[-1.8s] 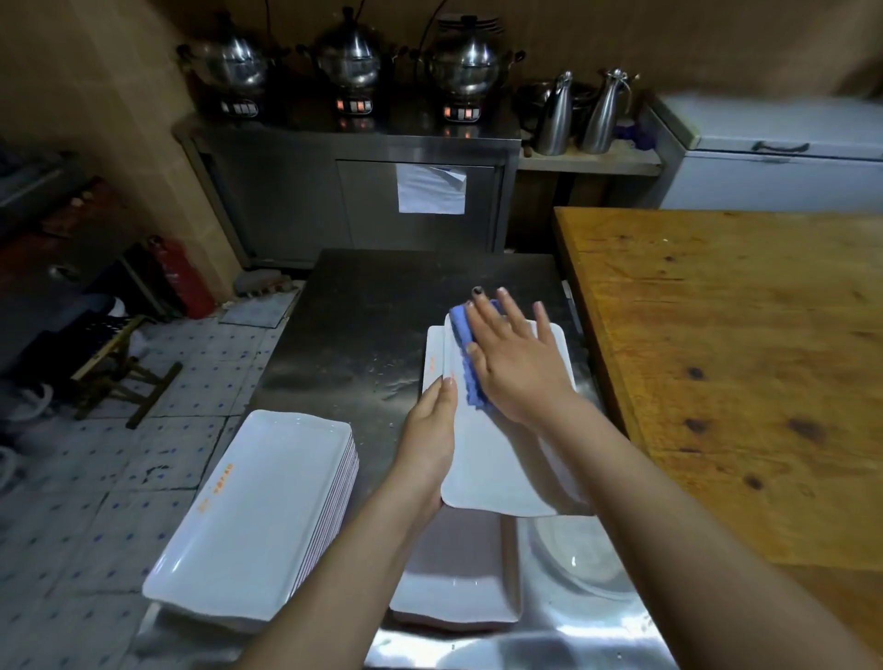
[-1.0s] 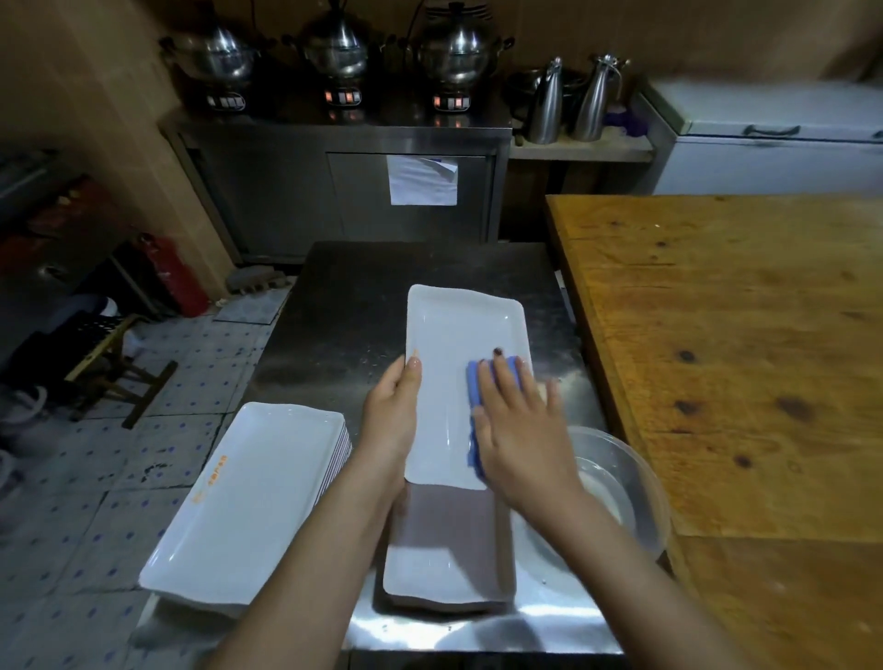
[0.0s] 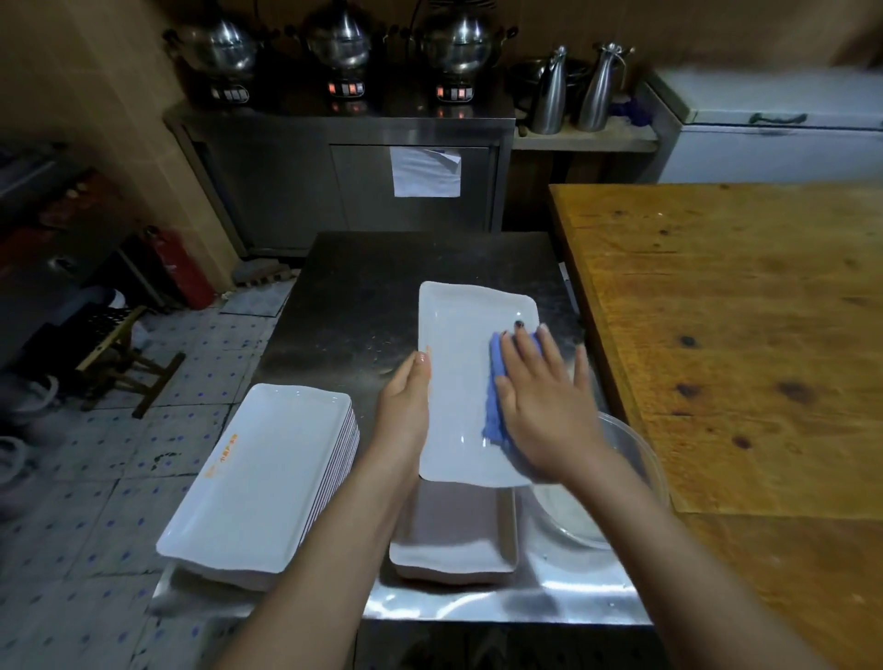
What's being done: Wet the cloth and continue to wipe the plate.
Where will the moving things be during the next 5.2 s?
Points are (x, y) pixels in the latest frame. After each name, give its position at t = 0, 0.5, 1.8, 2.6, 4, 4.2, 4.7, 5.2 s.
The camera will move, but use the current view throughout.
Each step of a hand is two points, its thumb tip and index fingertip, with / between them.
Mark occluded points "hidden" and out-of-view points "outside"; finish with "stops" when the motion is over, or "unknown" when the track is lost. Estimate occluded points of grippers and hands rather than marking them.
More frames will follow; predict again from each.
blue cloth: (499, 384) (483, 384) (509, 414) (512, 430) (491, 367) (492, 368) (508, 369) (543, 358)
white rectangular plate: (480, 387) (483, 406) (471, 404) (451, 475) (463, 503) stops
white rectangular plate: (428, 322) (428, 322) (428, 322) (428, 322) (450, 328) (451, 329) (437, 318) (453, 311)
left hand: (424, 352)/(443, 349) (425, 367)/(445, 368) (415, 368)/(436, 368) (407, 442)/(424, 447) (434, 336)/(416, 343) (432, 348)/(423, 350) (408, 319)/(407, 329) (411, 302)/(409, 311)
right hand: (505, 369)/(512, 323) (480, 369)/(489, 325) (512, 408)/(520, 367) (520, 406)/(526, 381) (496, 346)/(511, 333) (497, 349)/(511, 336) (515, 348)/(530, 336) (553, 334)/(566, 320)

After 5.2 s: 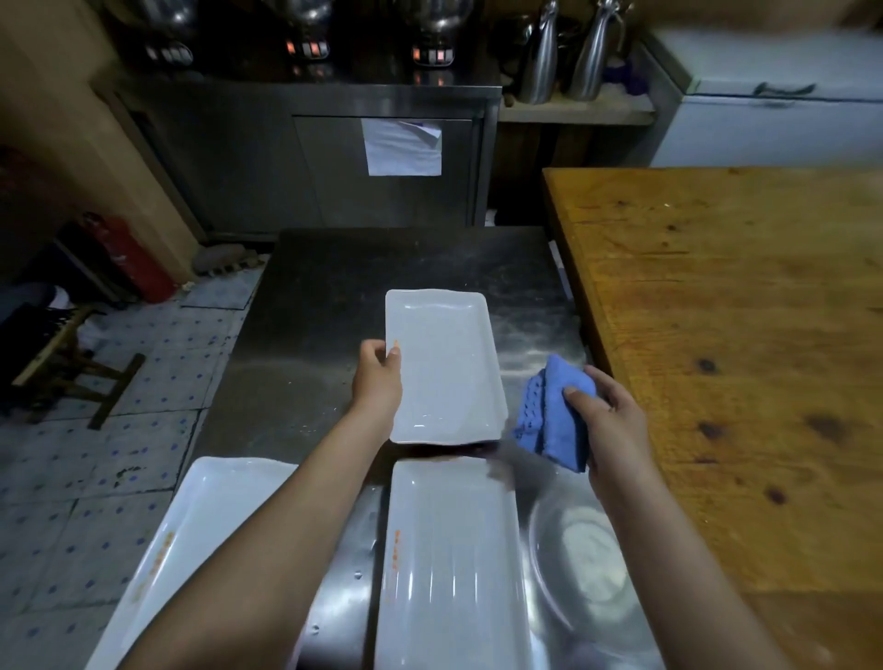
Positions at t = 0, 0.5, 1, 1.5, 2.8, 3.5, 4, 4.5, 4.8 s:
blue cloth: (553, 413) (668, 449) (636, 452) (494, 412) (461, 343) (475, 353) (391, 409) (395, 419) (459, 387)
white rectangular plate: (444, 366) (569, 392) (558, 411) (495, 408) (443, 412) (460, 429) (454, 403) (442, 405) (437, 417)
left hand: (391, 340)/(389, 349) (512, 359)/(519, 362) (505, 386)/(512, 390) (440, 378)/(471, 388) (377, 374)/(402, 385) (369, 384)/(407, 404) (360, 374)/(393, 386) (351, 368)/(384, 389) (346, 380)/(380, 398)
right hand: (566, 386)/(580, 364) (692, 419)/(712, 390) (659, 413)/(673, 381) (508, 408)/(515, 346) (468, 366)/(484, 308) (487, 362)/(503, 307) (393, 438)/(400, 368) (406, 449)/(409, 384) (461, 415)/(470, 355)

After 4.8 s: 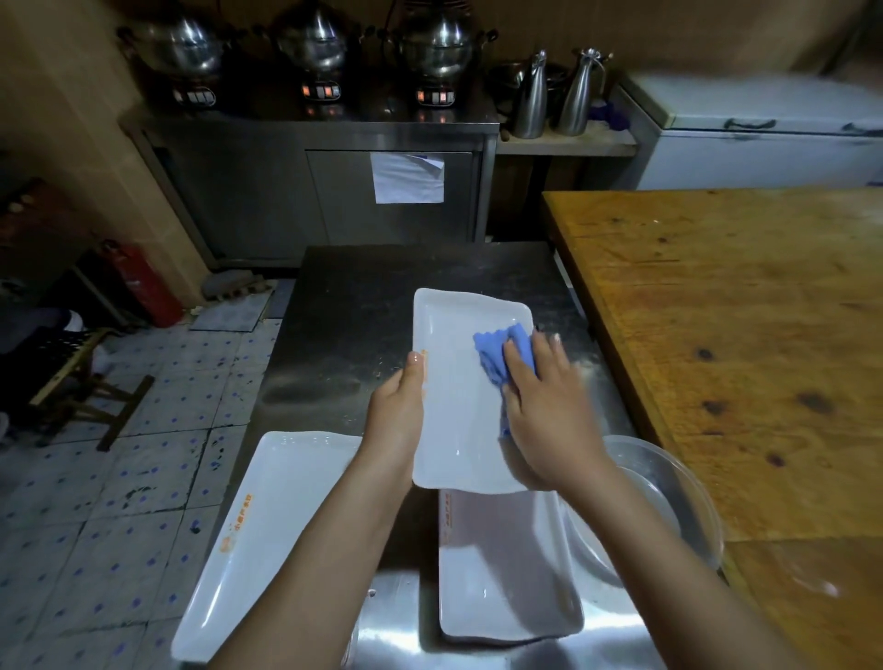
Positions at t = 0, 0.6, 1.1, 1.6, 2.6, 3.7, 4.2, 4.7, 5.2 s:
blue cloth: (502, 358) (534, 377) (583, 469) (575, 488) (535, 423) (534, 403) (515, 355) (509, 411) (528, 334)
white rectangular plate: (477, 392) (493, 434) (494, 498) (492, 512) (497, 548) stops
white rectangular plate: (488, 373) (488, 373) (488, 373) (488, 373) (480, 364) (468, 344) (508, 347) (562, 382) (578, 408)
left hand: (412, 349)/(439, 365) (430, 395)/(461, 405) (458, 469)/(473, 484) (454, 502)/(448, 509) (439, 387)/(419, 402) (424, 360)/(422, 361) (458, 336)/(479, 352) (480, 353)/(512, 371) (480, 364)/(511, 385)
right hand: (506, 381)/(510, 331) (543, 401)/(544, 367) (606, 438)/(585, 409) (595, 453)/(578, 430) (536, 393)/(547, 381) (540, 371)/(546, 358) (512, 331)/(521, 294) (514, 392)/(507, 338) (539, 326)/(545, 280)

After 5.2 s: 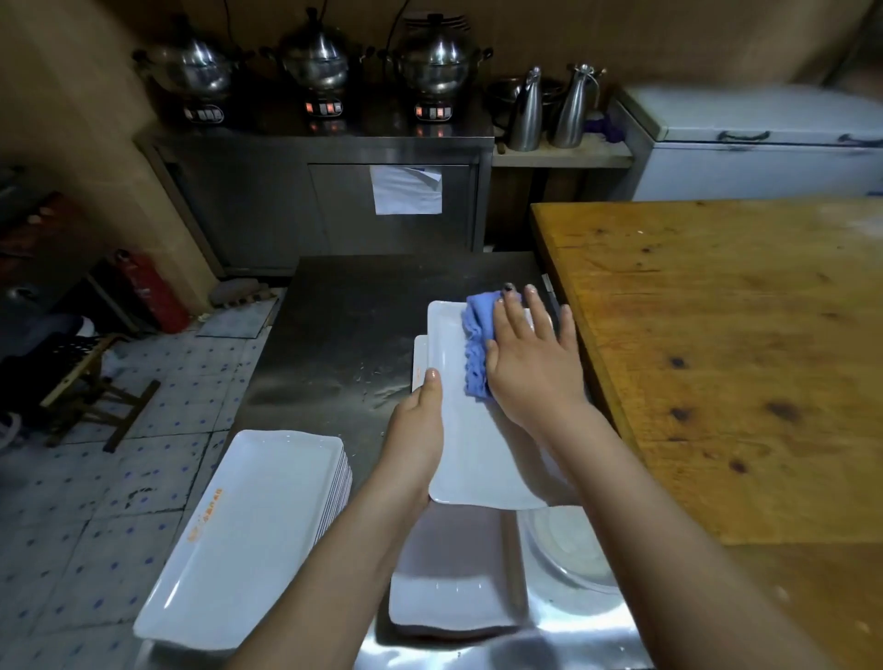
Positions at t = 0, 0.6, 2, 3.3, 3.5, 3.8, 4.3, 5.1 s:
blue cloth: (481, 340) (488, 340) (477, 377) (420, 403) (445, 363) (439, 397) (477, 419) (491, 438)
white rectangular plate: (497, 406) (487, 397) (462, 378) (436, 382) (452, 404) (443, 390) (459, 413) (481, 439)
left hand: (430, 367)/(460, 387) (425, 361)/(455, 384) (406, 341)/(432, 366) (365, 343)/(393, 367) (383, 355)/(411, 381) (373, 346)/(400, 369) (393, 374)/(424, 401) (417, 411)/(453, 433)
right hand: (490, 332)/(498, 289) (490, 335)/(497, 294) (480, 378)/(490, 333) (419, 422)/(424, 362) (448, 370)/(457, 323) (441, 417)/(447, 358) (476, 437)/(482, 392) (500, 432)/(500, 397)

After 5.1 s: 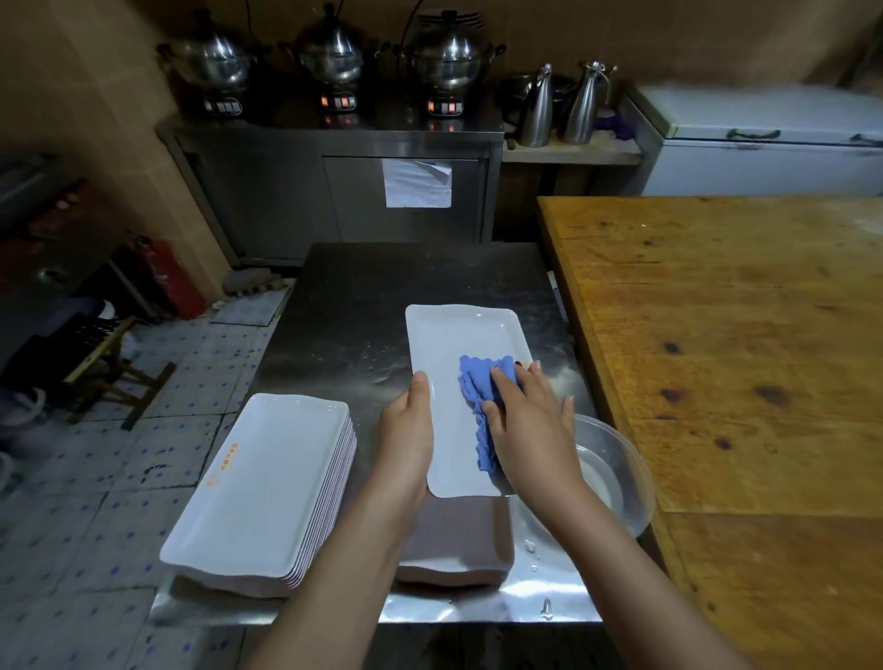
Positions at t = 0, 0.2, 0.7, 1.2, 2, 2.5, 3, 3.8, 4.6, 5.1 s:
blue cloth: (484, 399) (502, 397) (507, 425) (540, 443) (520, 453) (495, 415) (486, 374) (512, 368) (632, 365) (630, 377)
white rectangular plate: (475, 401) (477, 420) (464, 431) (453, 475) (449, 476) (453, 506) stops
white rectangular plate: hidden hidden (461, 355) (461, 355) (461, 355) (461, 355) (446, 339) (432, 316) (564, 319) (580, 343)
left hand: (416, 370)/(448, 390) (418, 386)/(453, 408) (396, 410)/(434, 424) (405, 452)/(432, 474) (410, 462)/(406, 474) (409, 386)/(412, 403) (427, 355)/(410, 370) (403, 326)/(401, 334) (513, 310)/(506, 314) (522, 324)/(515, 328)
right hand: (492, 393)/(494, 363) (508, 387)/(516, 362) (509, 411)/(519, 357) (540, 434)/(551, 412) (523, 418)/(526, 409) (489, 388)/(489, 393) (488, 354)/(482, 360) (514, 347)/(509, 349) (635, 340)/(634, 338) (632, 352)/(636, 352)

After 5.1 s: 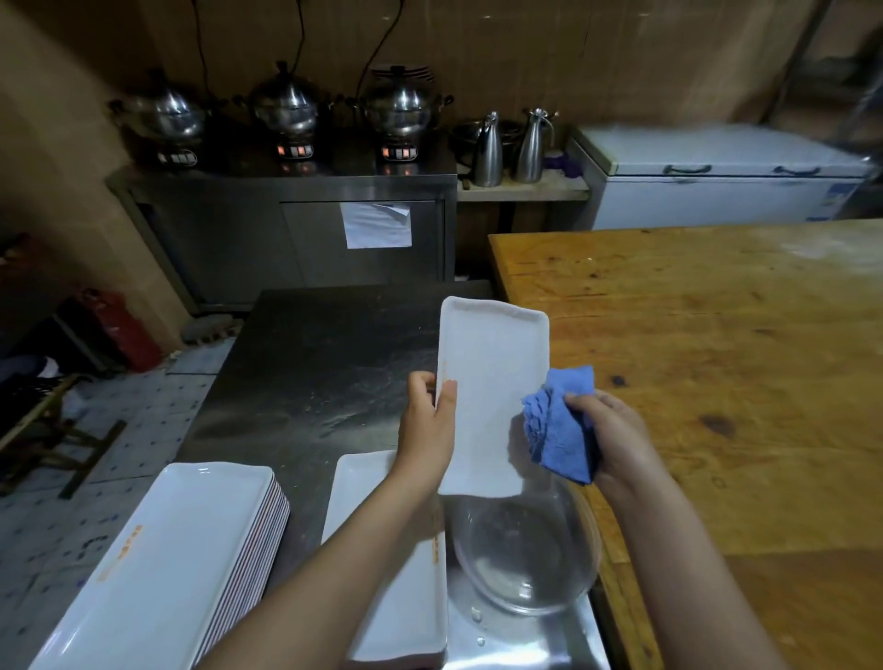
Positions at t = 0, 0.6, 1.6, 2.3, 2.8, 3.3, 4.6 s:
blue cloth: (560, 424) (436, 447) (381, 432) (403, 432) (403, 417) (414, 459) (390, 450)
white rectangular plate: (491, 398) (443, 429) (430, 448) (389, 437) (402, 441) (385, 437) (424, 479)
left hand: (448, 374)/(442, 378) (397, 409)/(423, 419) (365, 406)/(393, 408) (338, 400)/(362, 419) (350, 403)/(375, 423) (325, 398)/(357, 420) (355, 429)/(387, 447)
right hand: (560, 397)/(563, 398) (442, 425)/(459, 369) (374, 411)/(372, 366) (408, 407)/(417, 365) (410, 395)/(430, 355) (413, 444)/(413, 394) (389, 437)/(386, 387)

